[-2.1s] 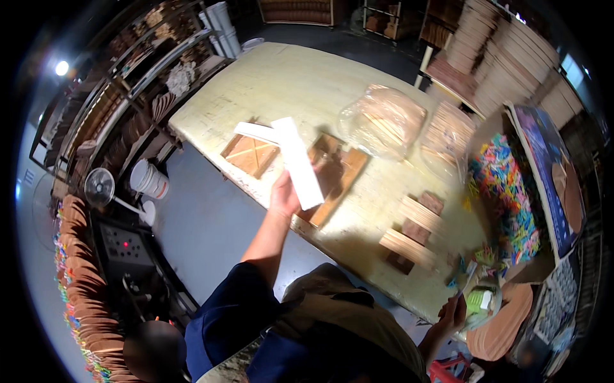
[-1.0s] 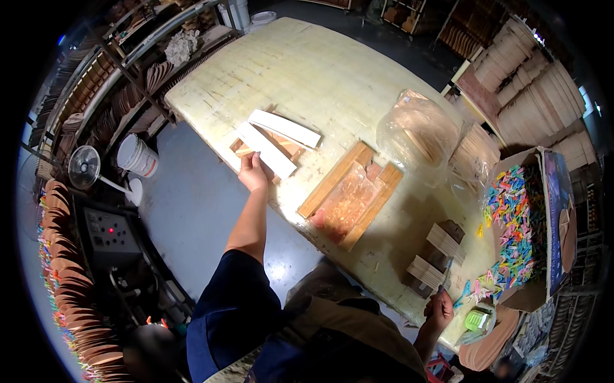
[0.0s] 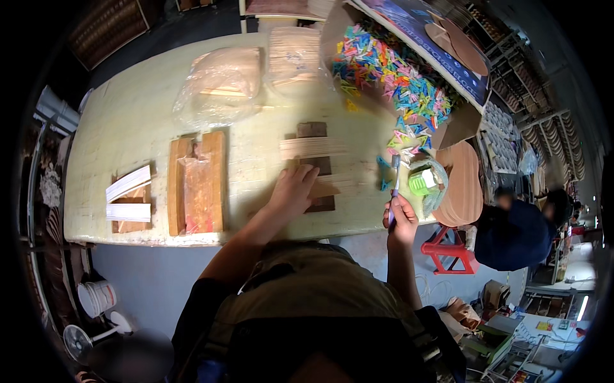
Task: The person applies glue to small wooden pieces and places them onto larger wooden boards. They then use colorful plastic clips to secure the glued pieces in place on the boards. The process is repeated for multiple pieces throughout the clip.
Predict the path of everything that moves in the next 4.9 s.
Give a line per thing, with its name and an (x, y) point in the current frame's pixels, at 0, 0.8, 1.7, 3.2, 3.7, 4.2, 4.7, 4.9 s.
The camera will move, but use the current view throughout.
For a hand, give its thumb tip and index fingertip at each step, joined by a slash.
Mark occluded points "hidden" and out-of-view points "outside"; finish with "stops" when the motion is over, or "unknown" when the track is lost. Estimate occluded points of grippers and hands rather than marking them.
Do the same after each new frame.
bundle of pale wooden strips: (313, 187) (321, 185) (358, 185) (372, 181) (376, 185) (374, 194) (365, 185) (354, 176)
purple and white toothbrush: (395, 190) (433, 197) (431, 192) (409, 191) (400, 198) (413, 186) (391, 195) (373, 217)
left hand: (314, 195)/(317, 171) (313, 195)/(322, 181) (352, 176)/(359, 184) (365, 171)/(385, 180) (369, 175)/(387, 183) (365, 185)/(381, 195) (355, 175)/(374, 181) (343, 165)/(368, 172)
right hand: (396, 200)/(393, 194) (431, 208)/(431, 205) (429, 195)/(429, 196) (416, 207)/(416, 200) (413, 210)/(415, 202) (411, 201)/(414, 193) (398, 209)/(402, 201) (382, 226)/(384, 218)

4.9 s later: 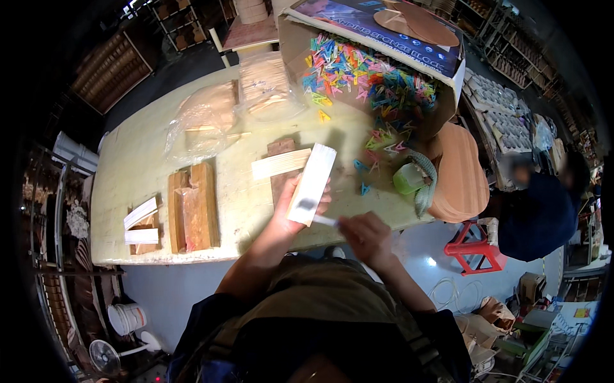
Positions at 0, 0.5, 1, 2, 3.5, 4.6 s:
bundle of pale wooden strips: (312, 184) (310, 185) (309, 188) (309, 197) (296, 176) (268, 198)
purple and white toothbrush: (331, 222) (327, 226) (333, 213) (363, 179) (320, 206) (368, 170)
left hand: (300, 176)/(328, 177) (297, 176)/(325, 178) (299, 182)/(322, 183) (303, 189)/(328, 196) (284, 165)/(299, 170) (254, 195)/(280, 191)
right hand: (344, 230)/(342, 222) (344, 227)/(343, 219) (342, 226)/(340, 218) (368, 200)/(369, 192) (336, 213)/(337, 204) (370, 182)/(370, 180)

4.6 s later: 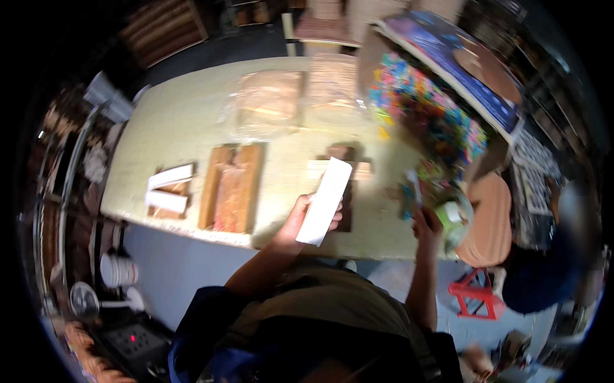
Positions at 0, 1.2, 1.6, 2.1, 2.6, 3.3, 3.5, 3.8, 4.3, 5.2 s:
bundle of pale wooden strips: (324, 201) (228, 173) stops
bundle of pale wooden strips: (339, 170) (339, 169) (343, 169) (349, 195) (348, 194) (360, 188) (374, 201) (407, 212) (418, 222) (400, 216)
purple and white toothbrush: (418, 199) (447, 241) (450, 254) (378, 183) (400, 190) (456, 226) (452, 223) (451, 232) (459, 228) (442, 219)
left hand: (312, 195)/(336, 198) (327, 181)/(329, 161) (336, 179)/(339, 160) (336, 206)/(342, 186) (336, 205)/(344, 187) (349, 198)/(349, 188) (372, 193)/(373, 197) (404, 200)/(416, 216) (417, 208)/(429, 226) (395, 203)/(410, 218)
right hand: (418, 211)/(416, 208) (446, 248)/(443, 245) (449, 260)/(445, 257) (373, 193)/(379, 190) (396, 201)/(396, 199) (456, 226)/(458, 225) (452, 226)/(453, 227) (454, 238)/(449, 238) (453, 239)/(458, 233) (439, 232)/(442, 224)

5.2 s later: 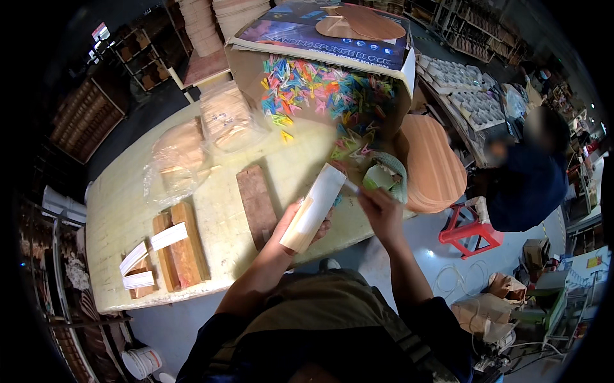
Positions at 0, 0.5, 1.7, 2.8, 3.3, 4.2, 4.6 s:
bundle of pale wooden strips: (314, 208) (298, 199) (284, 197) (292, 209) (284, 206) (285, 209) (267, 198)
purple and white toothbrush: (358, 191) (327, 209) (295, 246) (333, 171) (317, 202) (330, 177) (294, 218)
left hand: (302, 198)/(326, 204) (284, 191)/(311, 192) (274, 187)/(299, 189) (280, 201)/(304, 204) (272, 199)/(299, 204) (277, 201)/(298, 204) (255, 191)/(280, 190)
right hand: (361, 204)/(361, 194) (342, 221)/(340, 211) (320, 235)/(315, 229) (338, 189)/(338, 181) (335, 206)/(333, 197) (338, 188)/(339, 178) (308, 232)/(306, 223)

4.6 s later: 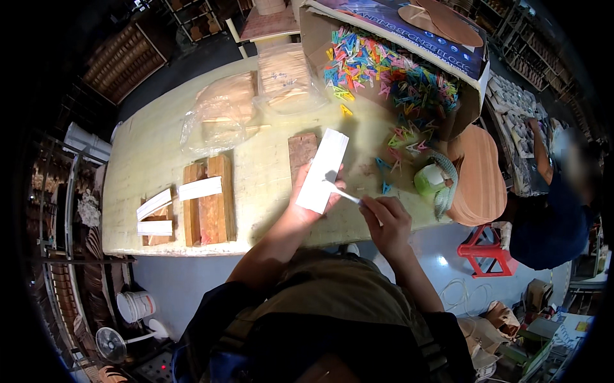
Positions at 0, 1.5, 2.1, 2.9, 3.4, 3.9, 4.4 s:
bundle of pale wooden strips: (322, 170) (201, 210) stops
purple and white toothbrush: (353, 199) (415, 205) (407, 201) stops
left hand: (311, 161)/(338, 166) (202, 232)/(203, 221) (332, 199)/(335, 194) (424, 215)/(429, 210) (382, 180)/(395, 171) (396, 132)/(406, 121) (451, 229)/(465, 212)
right hand: (360, 216)/(362, 207) (412, 207)/(415, 205) (435, 209)/(443, 211) (452, 216)/(452, 218) (454, 229)/(455, 225) (473, 233)/(471, 231) (498, 199)/(502, 201)

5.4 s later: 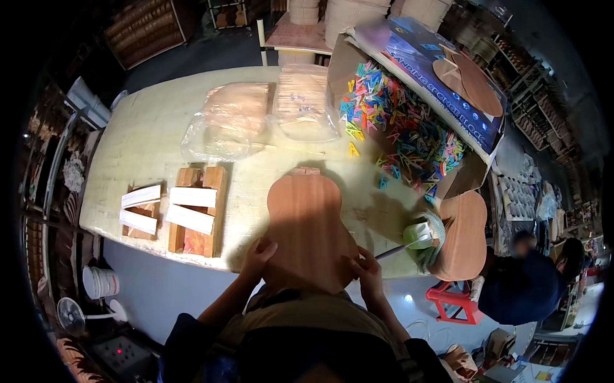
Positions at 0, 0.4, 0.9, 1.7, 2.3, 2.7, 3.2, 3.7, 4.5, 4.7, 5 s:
guitar-shaped wooden board: (307, 233) (308, 220) (298, 219) (298, 219) (303, 217) stops
single thin wooden strip: hidden hidden hidden hidden hidden hidden (193, 227) (300, 207) stops
blue plastic clip: hidden hidden hidden hidden hidden hidden hidden hidden hidden (366, 177) (306, 175)
bunch of colorful plastic clips: (417, 139) (417, 139) (418, 149) (398, 142) (360, 155) (357, 161) stops
left hand: (277, 242)/(275, 236) (290, 225)/(282, 204) (314, 224)/(316, 202) (311, 226)/(313, 204) (320, 214)/(318, 194) (195, 233)/(194, 233) (182, 224)/(183, 224) (306, 207)/(304, 206) (312, 209)/(311, 209) stops
right hand: (355, 260)/(359, 249) (360, 224)/(372, 214) (399, 171)/(408, 167) (417, 137)/(431, 135) (367, 188)/(378, 177) (370, 198)/(380, 188) (366, 198)/(373, 196) (360, 200)/(359, 199) (360, 186)/(368, 181) (358, 180)/(365, 176) (306, 170)/(304, 166)

